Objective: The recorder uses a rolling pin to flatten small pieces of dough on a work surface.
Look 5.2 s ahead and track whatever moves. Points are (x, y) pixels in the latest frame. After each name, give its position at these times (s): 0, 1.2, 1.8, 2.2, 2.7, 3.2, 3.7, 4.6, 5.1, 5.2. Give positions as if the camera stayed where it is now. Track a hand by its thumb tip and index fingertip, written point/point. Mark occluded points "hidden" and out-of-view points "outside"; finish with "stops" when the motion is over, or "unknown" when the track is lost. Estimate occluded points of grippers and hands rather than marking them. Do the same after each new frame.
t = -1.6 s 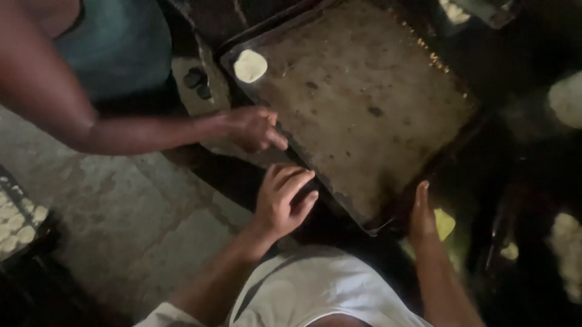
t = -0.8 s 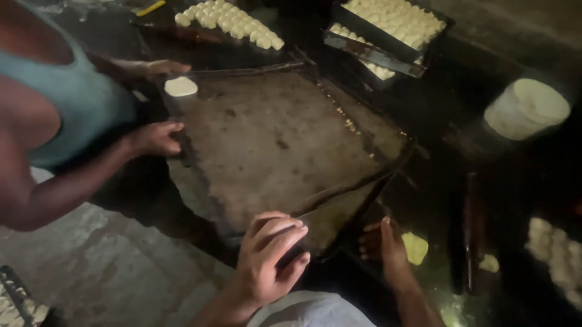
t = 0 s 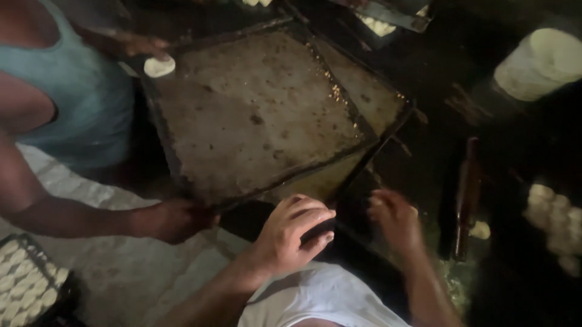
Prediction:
dark wooden rolling pin: (467, 200) (466, 188) (391, 203) (357, 181) (361, 168) (444, 191) (508, 245) (470, 219) (361, 168) (352, 168)
pale dough piece: (479, 231) (479, 231) (479, 231) (437, 209) (474, 241) (454, 257) (451, 250) (448, 255) (422, 215) (385, 193)
left hand: (329, 234)/(331, 212) (380, 243)/(386, 222) (322, 211)/(315, 196) (307, 209)/(300, 188) (312, 206)/(300, 180) (353, 204)/(358, 175) (405, 248)/(427, 225) (373, 254)/(395, 225) (344, 235)/(346, 195) (338, 235)/(343, 196)
right hand: (376, 201)/(376, 194) (434, 238)/(454, 213) (430, 217)/(449, 200) (429, 225)/(426, 209) (461, 252)/(481, 234) (405, 277)/(436, 253) (497, 283)/(497, 280) (456, 253)/(454, 249) (440, 219)/(447, 206) (407, 198)/(410, 184)

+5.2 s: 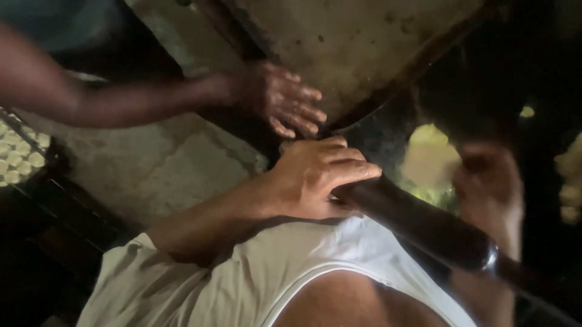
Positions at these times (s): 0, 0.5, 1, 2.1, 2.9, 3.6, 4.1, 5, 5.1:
dark wooden rolling pin: (414, 221) (396, 210) (382, 164) (378, 159) (362, 157) (348, 151) (397, 172) (478, 222) (486, 234)
flat yellowish dough round: (427, 137) (427, 137) (427, 137) (467, 194) (423, 134) stops
pale dough piece: (429, 165) (354, 109) (368, 133) (402, 165) stops
left hand: (357, 212)/(375, 170) (342, 211)/(356, 168) (346, 184)/(340, 152) (351, 184)/(345, 149) (333, 182)/(325, 146) (323, 178)/(313, 145) (367, 190)/(367, 156) (448, 210)/(477, 190) (453, 219)/(480, 199)
right hand: (455, 171)/(465, 153) (386, 115)/(376, 95) (380, 137)/(384, 128) (480, 195)/(493, 185) (463, 154)/(463, 140) (467, 172)/(464, 156) (578, 226)/outside (507, 280)/(511, 270) (540, 285)/(541, 283)

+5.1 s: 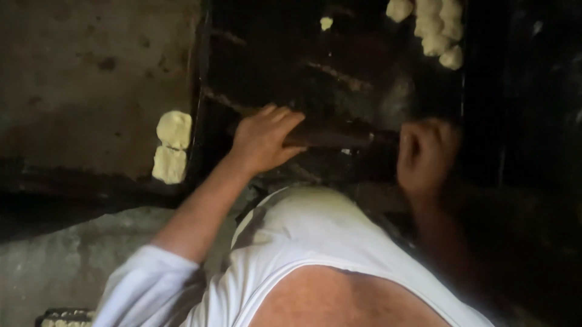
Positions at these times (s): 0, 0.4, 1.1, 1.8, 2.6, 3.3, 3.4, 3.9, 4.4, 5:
dark wooden rolling pin: (327, 134) (314, 139) (189, 169) (89, 159) (170, 152) (308, 139) (314, 127) (294, 147) (176, 174) (124, 177)
pale dough piece: (333, 135) (333, 135) (302, 157) (152, 91) stops
pale dough piece: hidden hidden hidden hidden (381, 87) (328, 149) (328, 149) (326, 129) (234, 119) (155, 45)
left hand: (299, 145)/(297, 113) (294, 150)/(292, 117) (174, 199)/(143, 172) (91, 187)/(54, 176) (163, 181)/(126, 159) (286, 147)/(288, 113) (303, 137)/(299, 104) (276, 161)/(286, 127) (161, 194)/(135, 161) (117, 206)/(81, 181)
right hand: (405, 130)/(406, 127) (387, 133)/(384, 128) (333, 144)/(338, 129) (286, 92)/(280, 86) (387, 91)/(389, 69) (386, 143)/(388, 144) (393, 120)/(393, 119) (354, 124)/(354, 114) (253, 105)/(251, 95) (295, 48)/(287, 41)

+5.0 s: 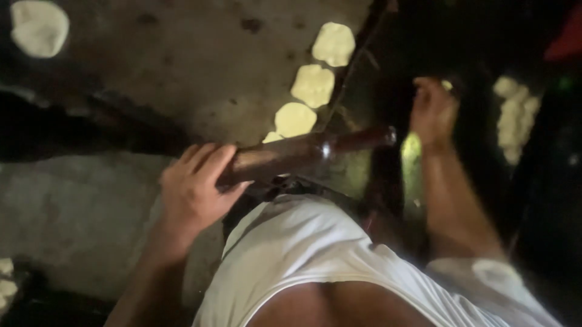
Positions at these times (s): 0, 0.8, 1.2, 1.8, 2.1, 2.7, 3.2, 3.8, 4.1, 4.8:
dark wooden rolling pin: (273, 158) (370, 127) (400, 151) (392, 168) (365, 192) (286, 153) (299, 151) (393, 136) (414, 123) (403, 161)
pale dough piece: hidden (471, 186) (471, 186) (471, 186) (415, 174) outside outside stops
left hand: (246, 182)/(234, 148) (341, 149)/(342, 117) (376, 159)/(388, 128) (375, 173)/(396, 149) (323, 195)/(350, 165) (254, 167)/(248, 133) (265, 164)/(260, 134) (364, 153)/(371, 121) (390, 135)/(404, 105) (389, 163)/(409, 135)
right hand: (424, 89)/(419, 80) (431, 185)/(457, 159) (449, 200)/(446, 189) (443, 187)/(444, 182) (408, 167)/(411, 161) (347, 8)/outside (477, 127)/(477, 119) (442, 176)/(458, 149) (412, 185)/(436, 158) (460, 184)/(460, 179)

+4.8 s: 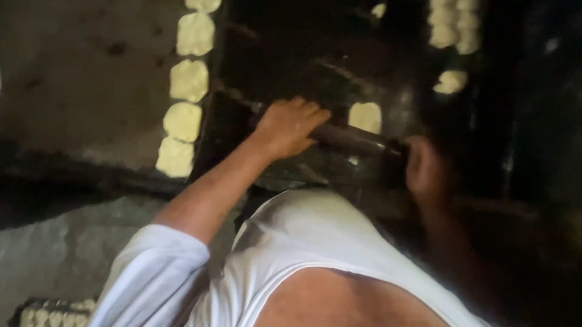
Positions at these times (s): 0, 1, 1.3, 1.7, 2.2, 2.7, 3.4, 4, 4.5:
dark wooden rolling pin: (338, 135) (163, 178) (156, 176) (205, 143) (280, 126) (288, 133) (316, 120) (330, 132) (225, 157)
pale dough piece: (365, 118) outside outside stops
pale dough piece: (450, 82) (450, 82) (450, 82) (449, 73) (403, 121) (373, 132) (353, 124) (353, 124) (303, 121)
left hand: (314, 143)/(324, 108) (150, 204)/(118, 173) (148, 202)/(114, 172) (181, 162)/(155, 129) (248, 150)/(239, 113) (260, 158)/(249, 121) (292, 129)/(292, 92) (301, 145)/(318, 112) (202, 187)/(188, 147)
right hand: (417, 140)/(417, 134) outside outside (443, 81)/(460, 60) (426, 101)/(427, 90) (385, 144)/(378, 123) (385, 153)/(386, 136) (396, 132)/(392, 126) (372, 129)/(375, 121)

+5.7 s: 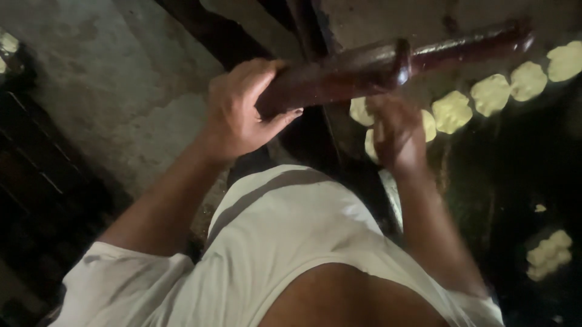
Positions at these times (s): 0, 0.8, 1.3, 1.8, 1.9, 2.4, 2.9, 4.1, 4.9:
dark wooden rolling pin: (332, 76) (345, 83) (406, 120) (468, 174) (479, 181) (463, 234) (444, 230) (350, 55) (356, 71)
pale dough piece: (362, 110) (359, 94) stops
pale dough piece: hidden hidden (545, 245) (473, 243) (474, 242) (468, 240) (468, 240) (411, 74) hidden
left hand: (300, 108)/(282, 67) (317, 115)/(309, 73) (375, 146)/(386, 109) (429, 180)/(458, 153) (440, 183)/(471, 158) (443, 229)/(470, 210) (428, 223)/(465, 217) (314, 88)/(301, 43) (332, 104)/(329, 63)
right hand: (376, 107)/(371, 109) (451, 133)/(446, 133) (538, 253)/(563, 248) (472, 254)/(500, 240) (483, 257)/(511, 244) (520, 283)/(519, 281) (488, 270)/(483, 263) (398, 99)/(391, 79) (505, 193)/(508, 182)

